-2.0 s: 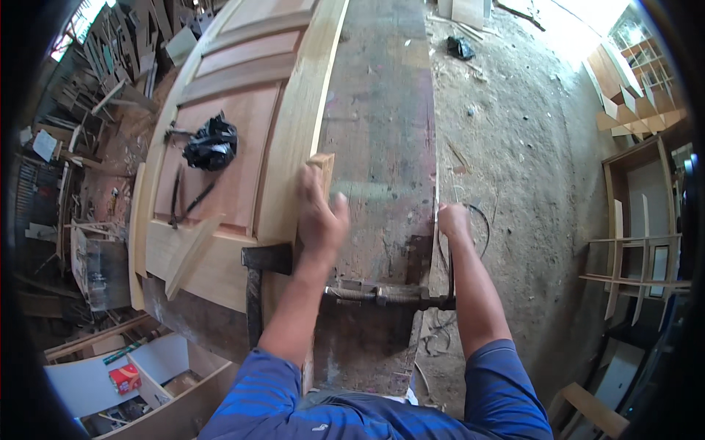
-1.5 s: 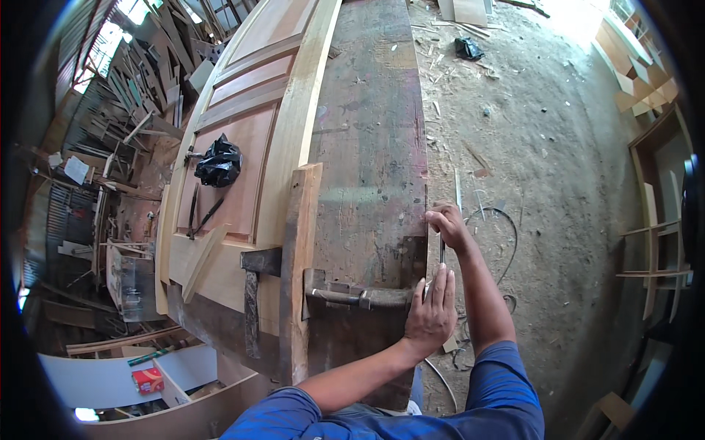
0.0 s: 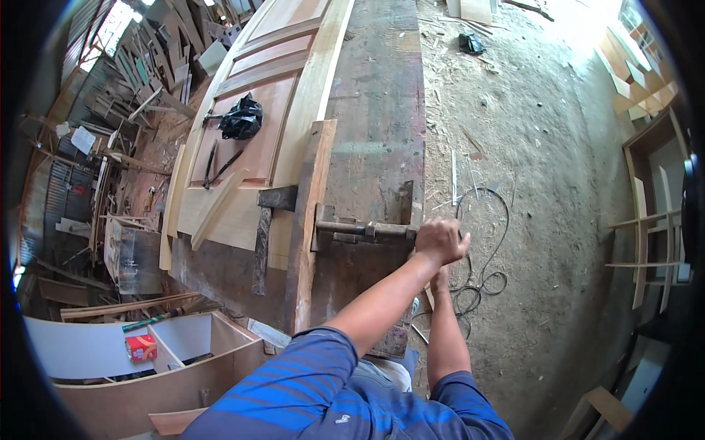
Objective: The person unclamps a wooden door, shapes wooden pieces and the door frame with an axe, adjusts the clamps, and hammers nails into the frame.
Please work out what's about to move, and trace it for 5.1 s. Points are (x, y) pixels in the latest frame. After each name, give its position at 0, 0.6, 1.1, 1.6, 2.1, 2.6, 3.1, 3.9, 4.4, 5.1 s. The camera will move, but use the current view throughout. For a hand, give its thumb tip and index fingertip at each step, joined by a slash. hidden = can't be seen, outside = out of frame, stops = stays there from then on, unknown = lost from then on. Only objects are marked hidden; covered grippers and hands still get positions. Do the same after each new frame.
metal screw clamp with crank handle: (391, 231) (394, 227) (392, 229) (395, 229) (394, 228) (412, 230) (392, 231) (393, 231) (389, 233) (384, 222)
left hand: (466, 230)/(453, 228) (461, 217)/(454, 217) (468, 230)/(456, 230) (466, 232)/(456, 230) (464, 230)/(453, 222) (469, 235)/(466, 229) (462, 229)/(453, 231) (447, 219)/(440, 232) (456, 219)/(447, 230) (458, 216)/(449, 218)
right hand: (431, 251)/(430, 239) (438, 284)/(430, 311) (441, 285)/(433, 313) (444, 295)/(432, 317) (469, 292)/(471, 294) (467, 180)/(470, 179) (436, 194)/(442, 201) (428, 206)/(429, 214) (436, 214)/(429, 223) (430, 225)/(422, 233)

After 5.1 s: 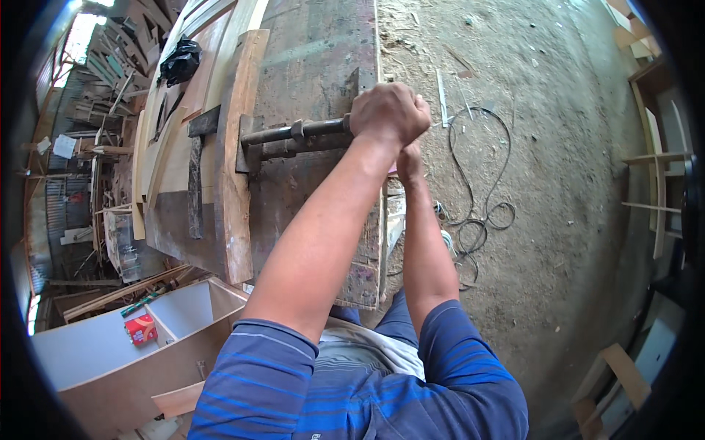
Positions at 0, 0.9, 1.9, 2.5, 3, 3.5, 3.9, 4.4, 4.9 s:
small axe with dark handle: (196, 156) (196, 156) (197, 162) (200, 196) (180, 191) (152, 186) (152, 177) (161, 181) (126, 168)
curved wooden block: (164, 154) (164, 154) (182, 152) (194, 152) (138, 185) (140, 179) (139, 178) (146, 173) (144, 169)
left hand: (416, 99)/(408, 108) (423, 108)/(414, 107) (181, 178)/(169, 171) (187, 179)/(172, 167) (146, 203)/(133, 200) (142, 194)/(132, 191) (132, 184)/(131, 173) (151, 191)/(142, 176) (149, 189)/(134, 185)
right hand: (395, 133)/(387, 144) (422, 174)/(417, 183) (207, 208)/(222, 193) (214, 252)/(231, 236) (195, 235)/(203, 221) (162, 224)/(171, 213) (163, 216)/(169, 204) (173, 222)/(180, 212) (135, 194)/(137, 179)

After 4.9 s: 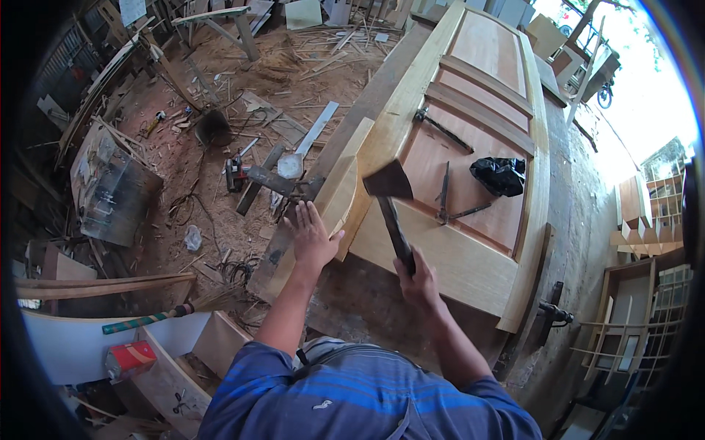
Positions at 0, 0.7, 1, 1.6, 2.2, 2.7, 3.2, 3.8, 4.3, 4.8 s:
small axe with dark handle: (390, 211) (357, 198) (351, 216) (444, 290) (454, 309) (499, 348) (544, 340) (544, 293) (543, 291) (546, 321)
curved wooden block: (339, 198) (335, 204) (340, 199) (356, 253) (398, 261) (467, 301) (527, 297) (522, 295) (520, 295) (513, 290)
left hand: (340, 234)/(305, 203) (341, 233)/(306, 205) (339, 234)/(305, 206) (341, 285)/(332, 254) (371, 272)/(392, 255) (453, 313)/(463, 284) (519, 302)/(519, 270) (512, 302)/(505, 258) (514, 295)/(508, 253) (508, 302)/(506, 272)
right hand: (395, 262)/(407, 245) (375, 247)/(383, 236) (370, 255)/(379, 246) (432, 330)/(439, 325) (434, 343)/(436, 344) (464, 370)/(463, 370) (515, 367)/(521, 361) (532, 320)/(536, 318) (530, 320)/(535, 317) (522, 348)/(521, 347)

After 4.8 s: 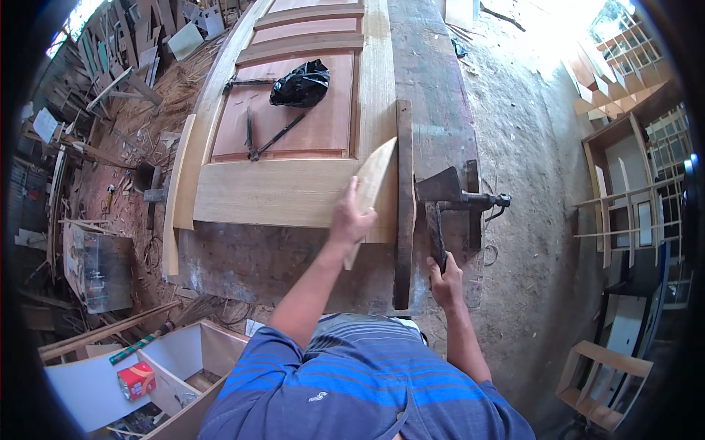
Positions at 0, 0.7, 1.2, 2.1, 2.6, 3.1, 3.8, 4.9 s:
small axe with dark handle: (435, 214) (384, 234) (363, 241) (384, 253) (394, 248) (361, 231) (339, 252) (360, 231)
curved wooden block: (368, 192) (303, 213) (292, 216) (277, 189) (261, 179) stops
left hand: (373, 208)/(351, 176) (314, 214)/(312, 193) (329, 229)/(326, 179) (300, 190)/(297, 153) (320, 204)/(310, 166) (318, 203)/(308, 168) (309, 200)/(304, 171) (309, 191)/(312, 166)
right hand: (430, 259)/(435, 258) (372, 278)/(385, 270) (354, 285)/(368, 278) (363, 292)/(378, 287) (356, 274)/(374, 268) (349, 273)/(364, 268) (345, 280)/(361, 267) (361, 269)/(373, 263)

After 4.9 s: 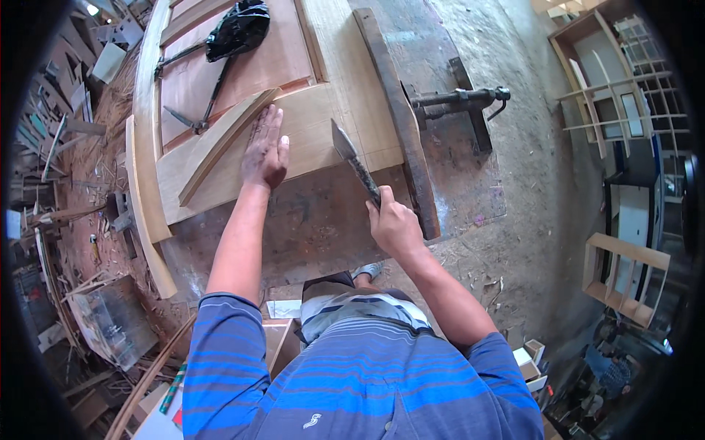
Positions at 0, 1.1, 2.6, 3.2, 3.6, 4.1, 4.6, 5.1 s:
small axe with dark handle: (356, 162) (363, 134) (388, 134) (361, 165) (402, 194) (402, 203) (400, 204) (371, 166)
left hand: (282, 137)/(277, 107) (282, 132)/(276, 105) (280, 138)/(259, 119) (275, 137)/(258, 119) (306, 165)/(306, 161) (343, 150)/(343, 148) (326, 151)/(340, 145) (267, 141)/(230, 134)
right hand: (371, 205)/(382, 195) (376, 182)/(393, 177) (383, 194)/(395, 181) (376, 205)/(391, 194) (388, 228)/(395, 231) (389, 229)/(399, 228) (391, 228)/(403, 222) (378, 206)/(389, 199)

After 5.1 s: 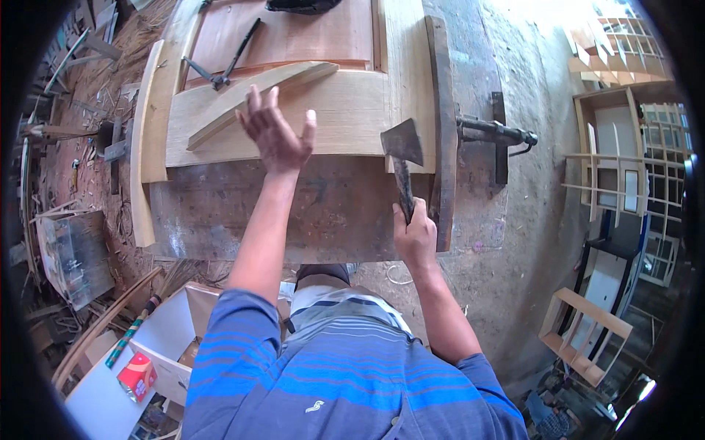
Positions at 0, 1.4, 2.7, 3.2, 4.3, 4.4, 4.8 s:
small axe with dark handle: (402, 168) (396, 165) (403, 193) (406, 196) (423, 195) (426, 201) (389, 197)
left hand: (310, 110)/(275, 89) (314, 117)/(291, 86) (340, 172)/(337, 169) (364, 147)/(367, 137) (173, 155)/(182, 153) (179, 156)/(187, 156) (175, 171)/(186, 155)
right hand: (398, 208)/(409, 205) (396, 210)/(411, 208) (393, 223)/(390, 232) (395, 229)/(393, 236) (408, 217)/(409, 221) (408, 219)/(410, 222) (369, 217)/(376, 219)

